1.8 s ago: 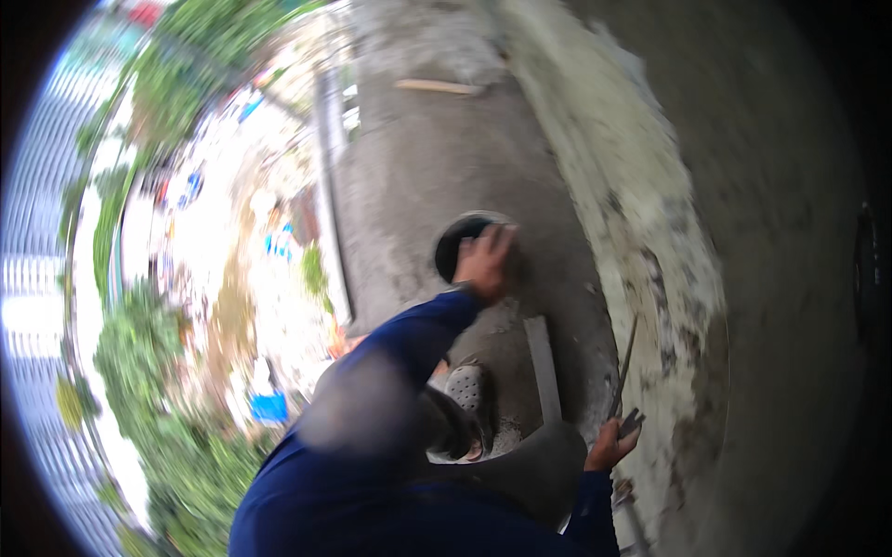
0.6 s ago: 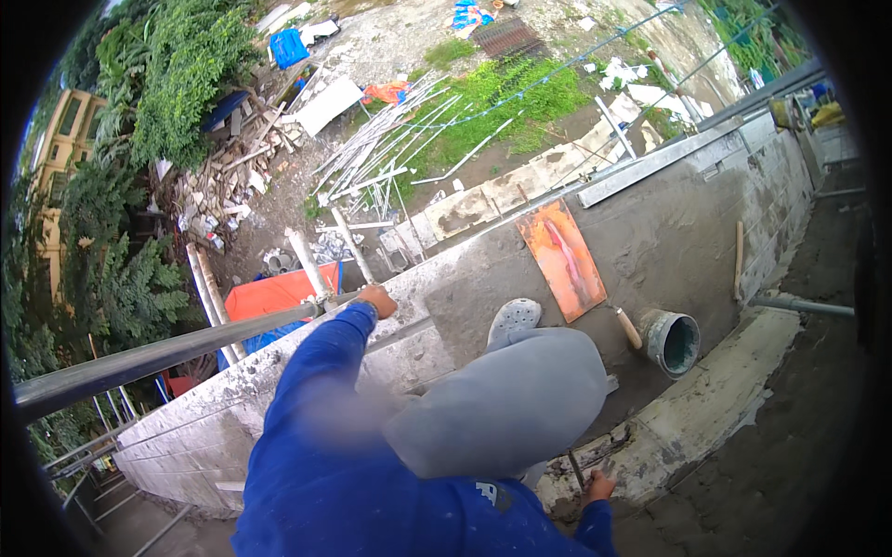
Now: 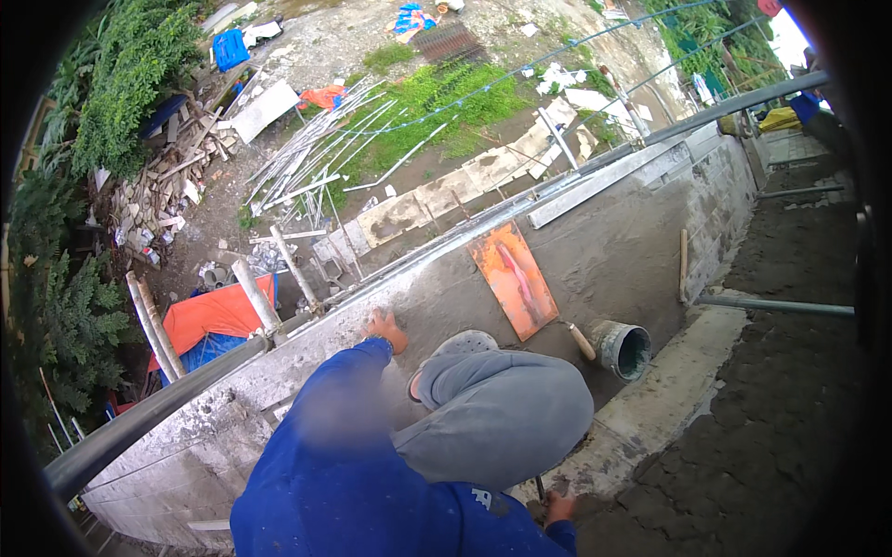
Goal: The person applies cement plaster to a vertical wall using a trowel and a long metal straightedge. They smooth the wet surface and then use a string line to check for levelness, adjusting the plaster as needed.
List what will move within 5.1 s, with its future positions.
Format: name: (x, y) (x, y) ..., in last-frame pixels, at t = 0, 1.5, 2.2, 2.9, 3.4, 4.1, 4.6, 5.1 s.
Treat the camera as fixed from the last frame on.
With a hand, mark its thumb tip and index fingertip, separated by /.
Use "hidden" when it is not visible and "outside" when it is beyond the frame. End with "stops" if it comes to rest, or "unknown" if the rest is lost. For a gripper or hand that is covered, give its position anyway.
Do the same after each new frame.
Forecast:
hooked steel crowbar: (541, 489) (547, 465) (545, 469) (536, 492) (532, 481) (508, 481) (520, 483) (527, 487)
left hand: (401, 337)/(389, 311) (404, 361)/(387, 321) (405, 288)/(405, 263) (567, 396)/(593, 386) (554, 477)/(576, 472) (526, 541)/(553, 536) (521, 537)/(549, 534) (529, 489)/(548, 486)
right hand: (550, 492)/(567, 485) (544, 467)/(556, 465) (527, 468)/(541, 472) (516, 480)/(520, 481) (505, 472)/(506, 471) (483, 476)/(495, 478) (494, 479)/(503, 479) (503, 473)/(510, 472)

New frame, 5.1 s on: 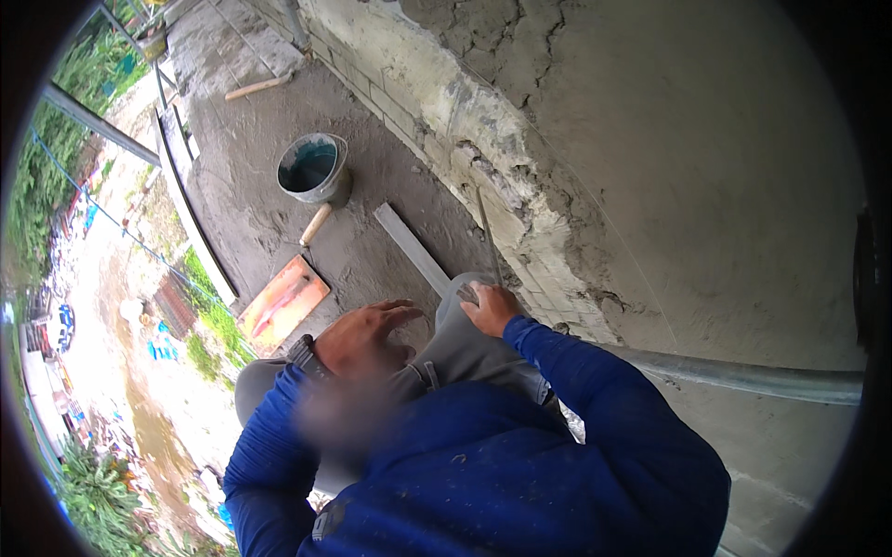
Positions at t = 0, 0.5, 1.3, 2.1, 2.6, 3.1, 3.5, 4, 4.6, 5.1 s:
hooked steel crowbar: (493, 259) (492, 256) (485, 249) (487, 252) (489, 253) (494, 242) (385, 324) (402, 300) (346, 230) (281, 193)
left hand: (407, 355)/(418, 311) (409, 349)/(419, 308) (421, 369)/(431, 320) (416, 371)/(431, 323) (411, 372)/(423, 319) (403, 347)/(414, 304) (440, 324)/(443, 280) (426, 295)/(435, 292) (347, 209)/(356, 235) (274, 165)/(279, 194)

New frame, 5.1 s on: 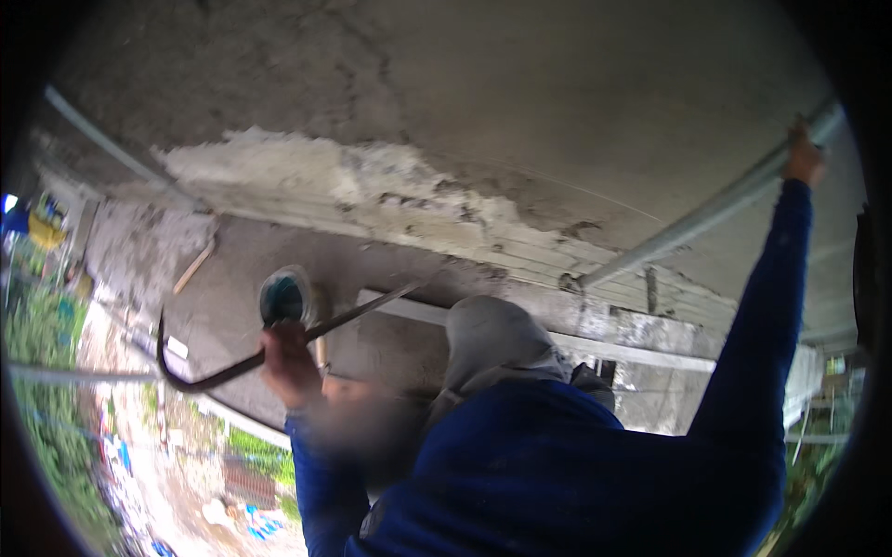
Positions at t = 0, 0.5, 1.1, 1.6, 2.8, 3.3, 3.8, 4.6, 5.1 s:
hooked steel crowbar: (283, 350) (348, 291) (771, 270) (746, 261) hidden hidden hidden hidden (843, 360)
left hand: (263, 335)/(282, 351) (385, 251)/(378, 302) (770, 321)/(725, 333) (748, 325)/(720, 320) (768, 311)/(766, 308) (785, 346)/(780, 342) (831, 349)/(828, 348) unknown
right hand: (791, 115)/(804, 126) (775, 133)/(786, 144) (751, 115)/(768, 109) (710, 364)/(715, 352) outside (722, 529)/(718, 531) (793, 442)/(788, 444) (824, 406)/(820, 412) (835, 382)/(830, 387)

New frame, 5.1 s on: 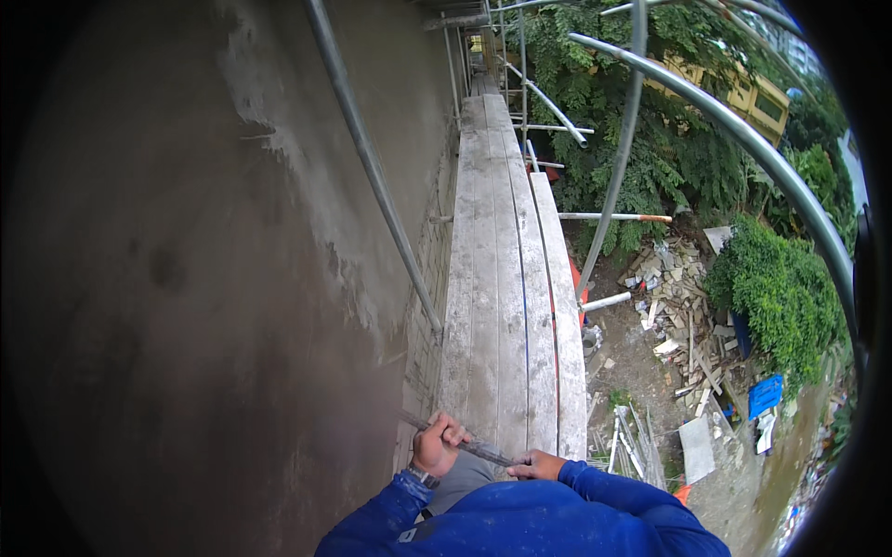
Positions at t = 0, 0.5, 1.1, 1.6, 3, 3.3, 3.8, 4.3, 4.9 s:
hooked steel crowbar: (463, 444) (504, 315) (541, 246) (559, 237) (523, 135) (503, 87) (475, 36) (464, 18) (456, 11)
left hand: (440, 410)/(446, 424) (444, 292)/(440, 285) (463, 246)/(460, 252) (486, 223)/(482, 223) (409, 76)/(409, 75) (412, 76)/(412, 75) (416, 67)/(416, 65) (420, 69)/(420, 68) (428, 22)/(427, 25)
right hand: (510, 473)/(516, 479) (537, 344)/(551, 354) (553, 265)/(561, 277) (565, 253)/(572, 266) (530, 137)/(538, 143) (511, 87)/(517, 89) (483, 35)/(486, 35) (469, 17)/(472, 17) (463, 10)/(464, 9)

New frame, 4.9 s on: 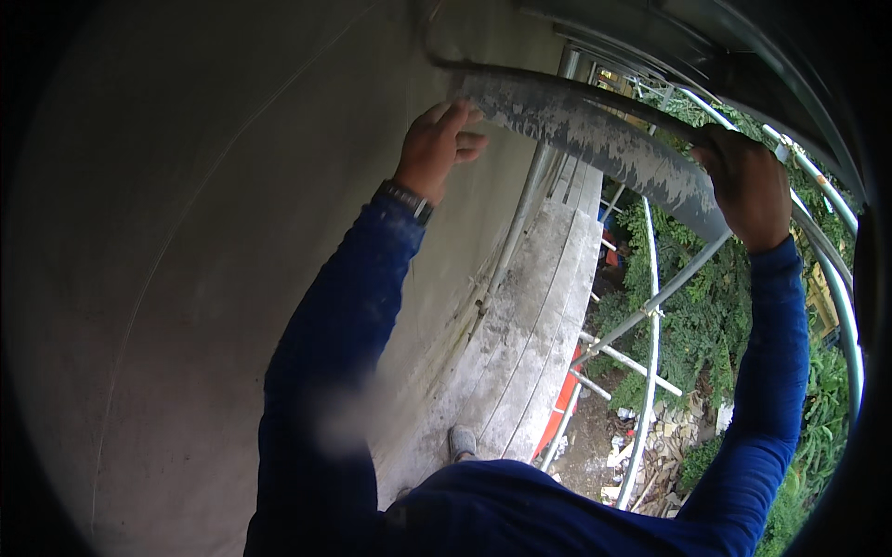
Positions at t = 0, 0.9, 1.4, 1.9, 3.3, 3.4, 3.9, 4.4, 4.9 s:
hooked steel crowbar: (655, 116) (615, 125) (560, 187) (561, 325) (489, 410) (481, 399) (473, 387) (471, 391) (461, 391)
thin white string line: (176, 230) (176, 230) (176, 230) (354, 303) hidden hidden (298, 325) (273, 268) (274, 240)
left hand: (461, 103)/(469, 107) (454, 50)/(460, 55) (457, 87)/(458, 90) (454, 221)/(459, 210) (353, 522)/(356, 527) (365, 505)/(367, 511) (372, 465)/(370, 469) (359, 384)/(364, 377) (368, 375)/(366, 370)
right hand: (705, 149)/(709, 140) (671, 161)/(678, 148) (596, 240)/(605, 232) (606, 360)/(615, 353) (508, 426)/(513, 425) (498, 412)/(502, 413) (490, 398)/(492, 398) (484, 401)/(487, 400) (478, 405)/(482, 406)

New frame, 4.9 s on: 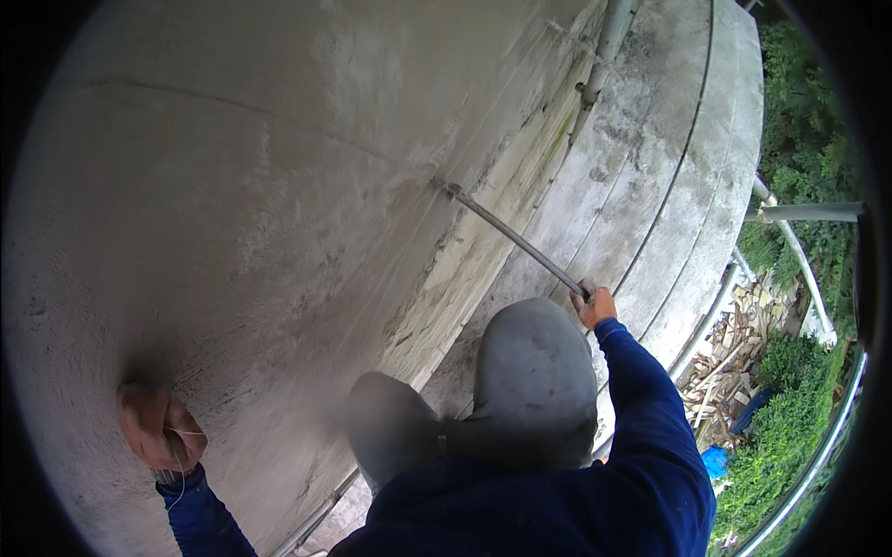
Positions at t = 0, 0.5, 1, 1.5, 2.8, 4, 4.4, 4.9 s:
hooked steel crowbar: (544, 260) (587, 294) (601, 349) (585, 507) outside outside outside outside
thin white string line: (181, 93) (298, 419) (370, 450) (245, 515) outside hidden hidden outside
small dark nail: (439, 185) (473, 235) (325, 352) hidden hidden outside outside outside
left hand: (168, 401)/(157, 391) (379, 356)/(373, 327) (408, 447)/(421, 441) (291, 488)/(303, 466) outside outside outside outside
right hand: (574, 295)/(581, 295) (618, 336)/(625, 336) (644, 402)/(653, 400) (640, 556)/(647, 550) outside outside outside outside

